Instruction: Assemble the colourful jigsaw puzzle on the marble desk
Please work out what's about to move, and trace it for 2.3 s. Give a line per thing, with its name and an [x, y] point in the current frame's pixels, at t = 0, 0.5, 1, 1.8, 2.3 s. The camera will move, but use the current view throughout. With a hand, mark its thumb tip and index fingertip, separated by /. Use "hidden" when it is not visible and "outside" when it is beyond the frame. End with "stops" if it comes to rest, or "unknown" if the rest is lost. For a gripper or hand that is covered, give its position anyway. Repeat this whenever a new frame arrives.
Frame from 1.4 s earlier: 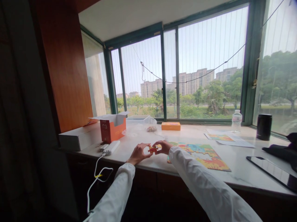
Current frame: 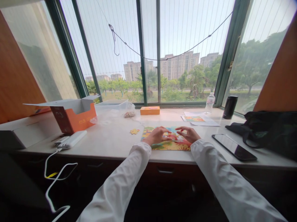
orange-red jigsaw piece: [173, 137] [178, 139] [178, 138] [177, 139] hidden
left hand: [172, 140]/[172, 134] [177, 141]/[179, 139] [176, 140]/[177, 140] [175, 138]/[177, 136] [137, 134]/[135, 127]
right hand: [177, 133]/[175, 131] [181, 138]/[180, 135] [181, 138]/[180, 135] [182, 136]/[180, 133] [169, 131]/[168, 130]

